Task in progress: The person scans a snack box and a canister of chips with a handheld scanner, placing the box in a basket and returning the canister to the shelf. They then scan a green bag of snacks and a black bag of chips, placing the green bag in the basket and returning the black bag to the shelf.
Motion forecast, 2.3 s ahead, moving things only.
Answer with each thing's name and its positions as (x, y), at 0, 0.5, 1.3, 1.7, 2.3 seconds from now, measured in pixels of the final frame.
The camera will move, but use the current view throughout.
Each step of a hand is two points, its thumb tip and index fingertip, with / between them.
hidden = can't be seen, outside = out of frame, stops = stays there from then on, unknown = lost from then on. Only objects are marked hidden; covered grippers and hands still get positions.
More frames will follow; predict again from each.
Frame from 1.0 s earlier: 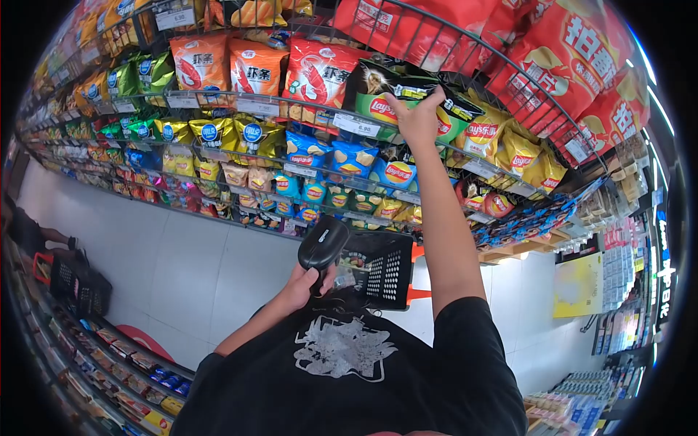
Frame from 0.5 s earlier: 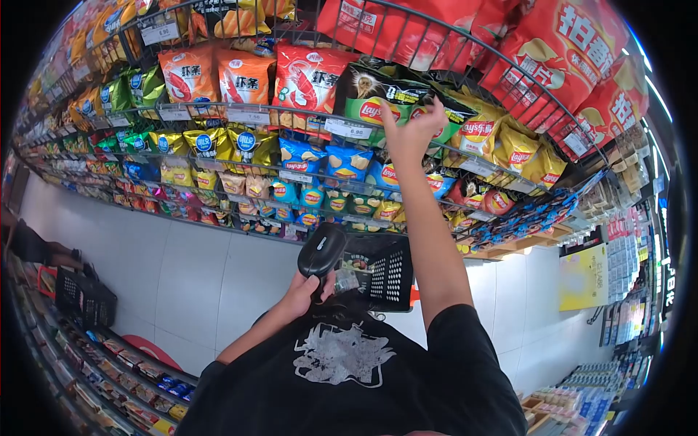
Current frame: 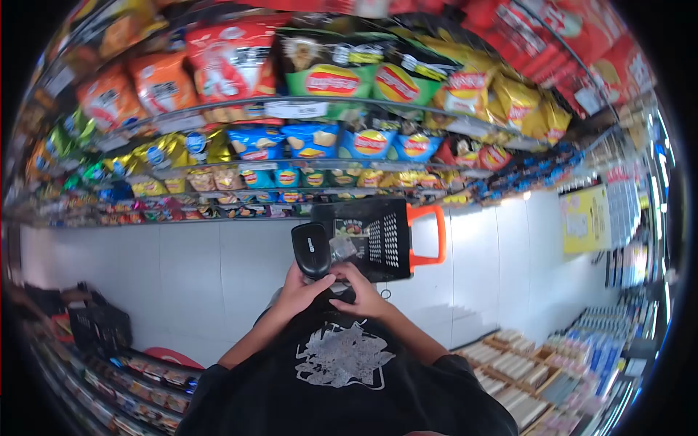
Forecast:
black handheld barcode scanner: (312, 251) (412, 270) (506, 300) (517, 258) (503, 278)
left hand: (333, 277)/(326, 260) (408, 299)/(413, 265) (432, 264)/(430, 260) (454, 238)/(453, 229) (445, 258)/(444, 252)
right hand: (333, 300)/(332, 268) (397, 280)/(403, 267) (488, 309)/(504, 294) (510, 273)/(516, 257) (500, 291)/(501, 280)

